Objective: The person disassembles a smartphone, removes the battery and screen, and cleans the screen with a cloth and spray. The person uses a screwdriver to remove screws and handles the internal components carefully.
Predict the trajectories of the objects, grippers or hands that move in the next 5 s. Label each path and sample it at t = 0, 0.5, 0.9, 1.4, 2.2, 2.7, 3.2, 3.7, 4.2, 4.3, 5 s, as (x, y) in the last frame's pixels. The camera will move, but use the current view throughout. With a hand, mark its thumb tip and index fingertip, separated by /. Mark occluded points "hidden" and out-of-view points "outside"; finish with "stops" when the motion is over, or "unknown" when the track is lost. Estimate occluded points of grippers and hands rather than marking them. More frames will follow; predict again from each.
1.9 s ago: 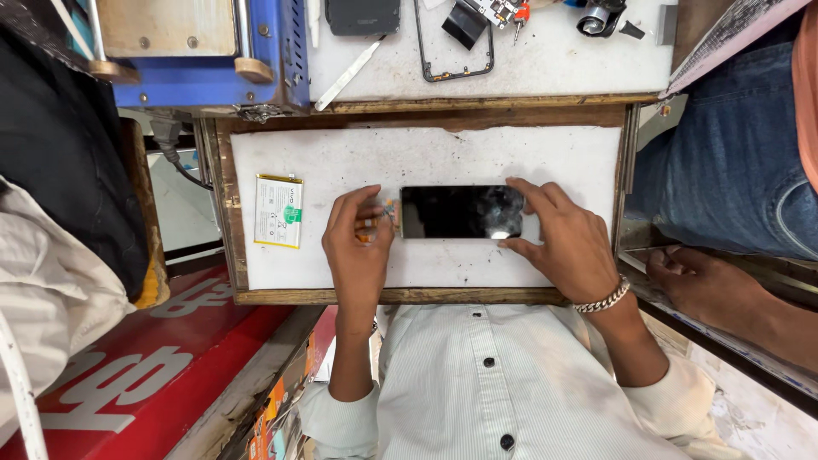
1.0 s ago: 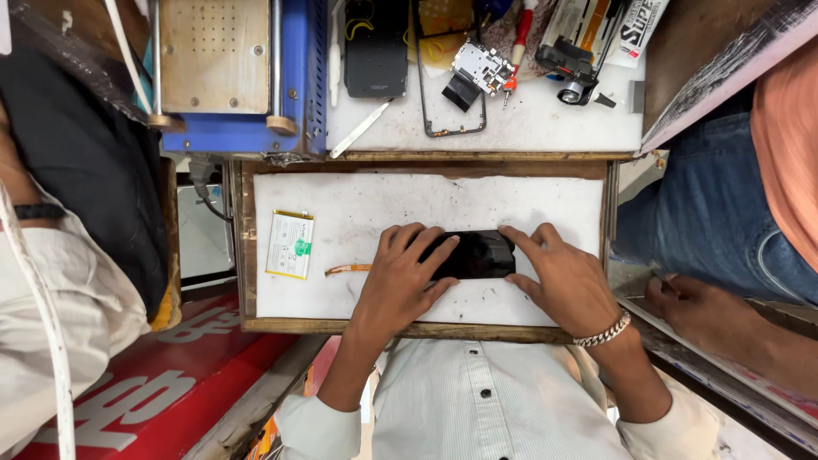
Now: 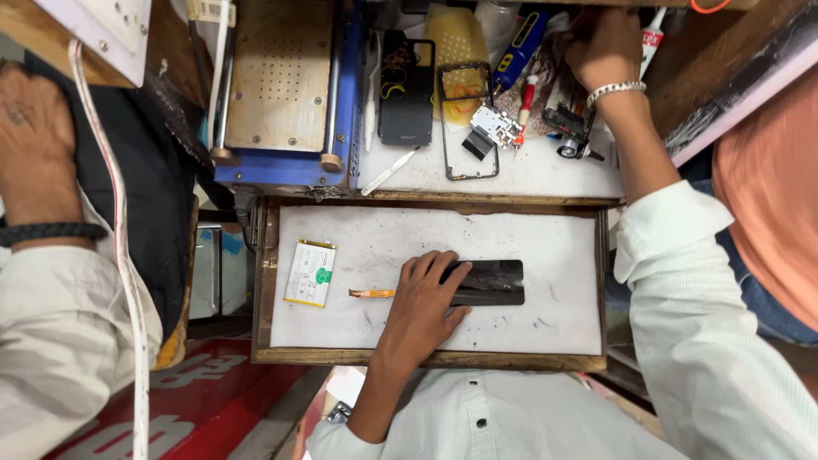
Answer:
pink floral cloth: (550, 61) (552, 41) (630, 62) (740, 64) (569, 232) (570, 261) (579, 254) (539, 295) (513, 309) (495, 288) (434, 425)
clear spray bottle: (496, 23) (496, 23) (496, 23) (496, 23) (496, 23) (496, 23) (496, 23) (496, 23) (496, 23) (496, 23) (506, 39)
left hand: (466, 312)/(466, 265) (517, 170)/(526, 128) (527, 154)/(517, 103) (539, 151)/(513, 98) (524, 217)/(534, 195) (534, 304)/(512, 271) (531, 262)/(509, 247) (549, 292)/(533, 281) (514, 272)/(524, 272) (475, 274)/(496, 271) (419, 424)/(425, 399)
right hand: (561, 21)/(567, 6) outside (647, 49)/(645, 30) (804, 32)/(806, 49) (604, 223)/(568, 198) (585, 284)/(572, 258) (622, 244)/(603, 228) (555, 231)/(581, 196) (498, 297)/(490, 293) (501, 272)/(485, 263) (498, 39)/(492, 19)

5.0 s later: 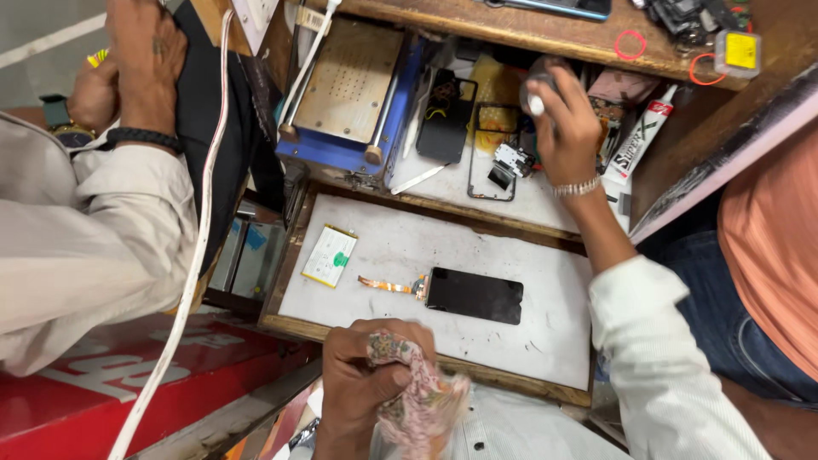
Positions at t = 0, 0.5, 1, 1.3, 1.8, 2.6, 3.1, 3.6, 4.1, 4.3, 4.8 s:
pink floral cloth: (417, 394) (440, 326) (459, 314) (468, 313) (461, 310) (458, 310) (445, 305) (434, 311) (468, 315) (485, 330) (400, 397)
clear spray bottle: (539, 89) (537, 354) (551, 406) (542, 377) (493, 328) (497, 331) (535, 118) (533, 85) hidden hidden hidden
left hand: (407, 372)/(415, 361) (439, 306)/(444, 293) (453, 307)/(449, 290) (461, 308)/(460, 295) (465, 313)/(471, 295) (466, 312)/(472, 296) (431, 297)/(438, 284) (419, 305)/(421, 290) (458, 315)/(460, 294) (466, 323)/(466, 311) (416, 358)/(420, 346)
right hand: (533, 88)/(531, 71) (539, 303)/(513, 288) (550, 395)/(543, 333) (514, 383)/(531, 304) (472, 342)/(481, 285) (478, 342)/(493, 282) (552, 84)/(565, 77) (530, 96)/(541, 71) (480, 300)/(479, 289) (498, 308)/(488, 304) (484, 345)/(484, 322)

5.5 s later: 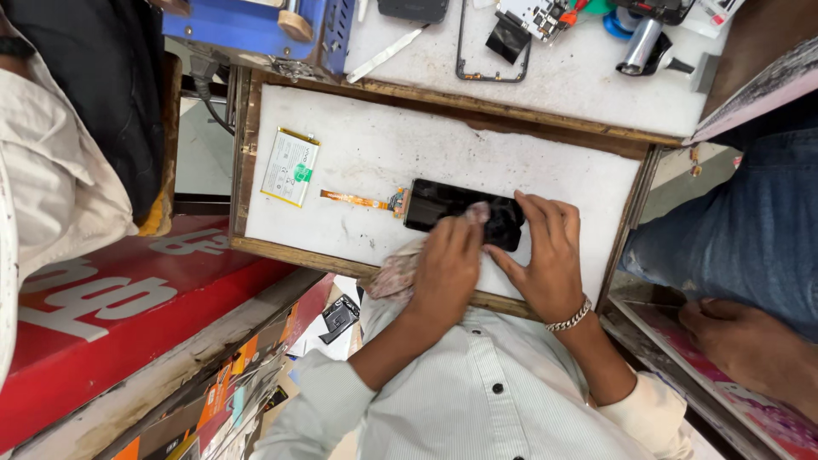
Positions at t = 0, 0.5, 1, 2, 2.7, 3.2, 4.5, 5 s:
pink floral cloth: (401, 272) (382, 260) (407, 264) (387, 238) (405, 216) (406, 251) (395, 260) (419, 270)
black phone screen with flex cable: (463, 213) (476, 214) (464, 207) (482, 200) (527, 232) (480, 202) (492, 214) (462, 206)
left hand: (460, 247)/(464, 205) (456, 236)/(455, 191) (473, 243)/(482, 201) (485, 240)/(513, 209) (492, 237)/(518, 206) (496, 244)/(514, 212) (481, 230)/(485, 183) (474, 238)/(479, 195)
right hand: (488, 249)/(518, 193) (497, 253)/(521, 195) (505, 257)/(527, 187) (506, 249)/(550, 215) (505, 249)/(552, 224) (511, 250)/(552, 223) (507, 250)/(557, 224) (507, 255)/(525, 191)

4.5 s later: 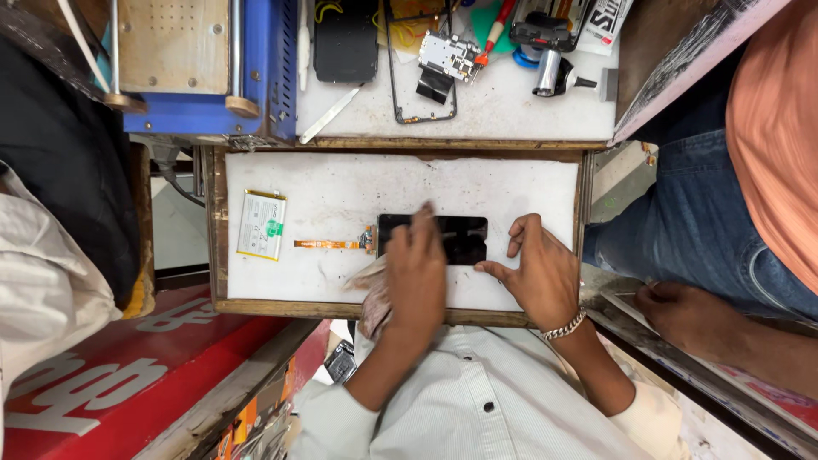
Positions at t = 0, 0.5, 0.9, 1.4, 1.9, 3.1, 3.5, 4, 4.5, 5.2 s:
pink floral cloth: (376, 296) (400, 302) (397, 308) (366, 307) (378, 319) (355, 314) (337, 309) (336, 298) (340, 294) (370, 319)
black phone screen with flex cable: (447, 239) (412, 237) (402, 235) (414, 241) (405, 245) (404, 245) (406, 247) (405, 246) (406, 243) (399, 250)
left hand: (452, 253)/(446, 209) (446, 262)/(443, 221) (442, 255)/(429, 213) (419, 255)/(400, 212) (413, 257)/(396, 220) (400, 265)/(388, 227) (390, 266)/(383, 229) (388, 264)/(385, 230) (393, 265)/(388, 225) (426, 287)/(417, 252)
right hand: (481, 268)/(520, 235) (480, 272)/(483, 211) stops

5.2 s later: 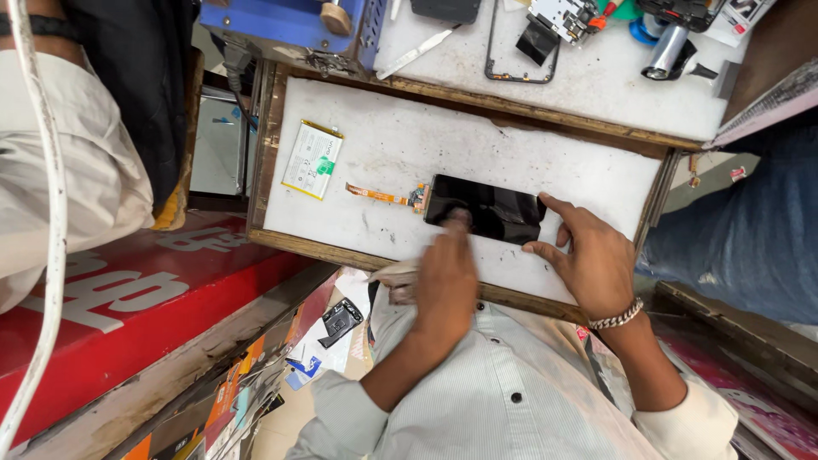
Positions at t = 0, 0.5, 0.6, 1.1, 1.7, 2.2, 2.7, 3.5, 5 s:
pink floral cloth: (400, 281) (481, 255) (488, 253) (513, 238) (501, 232) (494, 238) (458, 225) (478, 206) (484, 190)
clear spray bottle: hidden hidden hidden hidden hidden outside outside (519, 247) (567, 188)
left hand: (463, 261)/(462, 223) (472, 247)/(484, 203) (488, 245)/(497, 192) (474, 218)/(486, 220) (509, 234)/(502, 207) (504, 217)/(486, 214) (449, 210)/(433, 195) (471, 190)/(471, 163) (470, 186)/(470, 153)
right hand: (524, 252)/(545, 195) (509, 236)/(507, 189) (494, 249)/(493, 201) (528, 216)/(522, 187) (530, 198)/(549, 174) (493, 184)/(487, 171) unknown

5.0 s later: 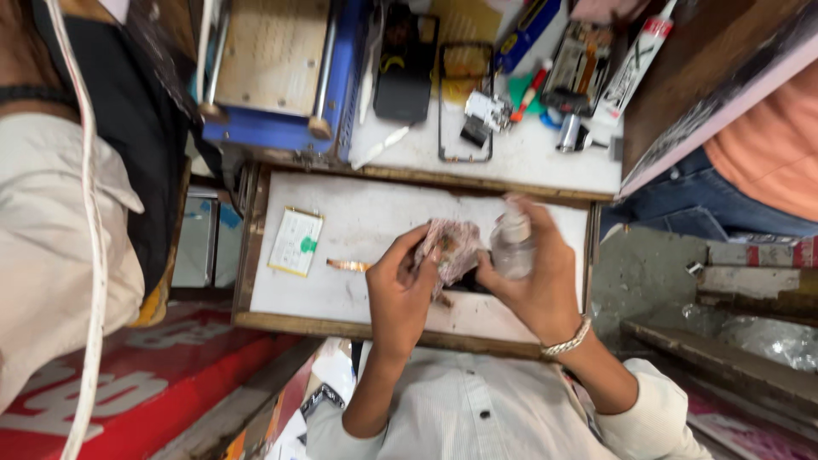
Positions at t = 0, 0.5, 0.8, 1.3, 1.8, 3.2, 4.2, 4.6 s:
pink floral cloth: (449, 253) (422, 269) (356, 351) (421, 281) (457, 298) (424, 287) (406, 248) (399, 246)
clear spray bottle: (513, 243) (523, 5) hidden hidden hidden hidden hidden hidden
black phone screen with flex cable: (470, 279) (470, 279) (470, 279) (453, 272) (454, 276) (451, 273) stops
left hand: (436, 251)/(432, 224) (408, 265)/(404, 243) (361, 351)/(346, 333) (437, 297)/(428, 277) (455, 325)/(457, 293) (428, 312)/(424, 282) (417, 276)/(413, 245) (430, 281)/(422, 242)
right hand: (484, 251)/(522, 192) outside unknown

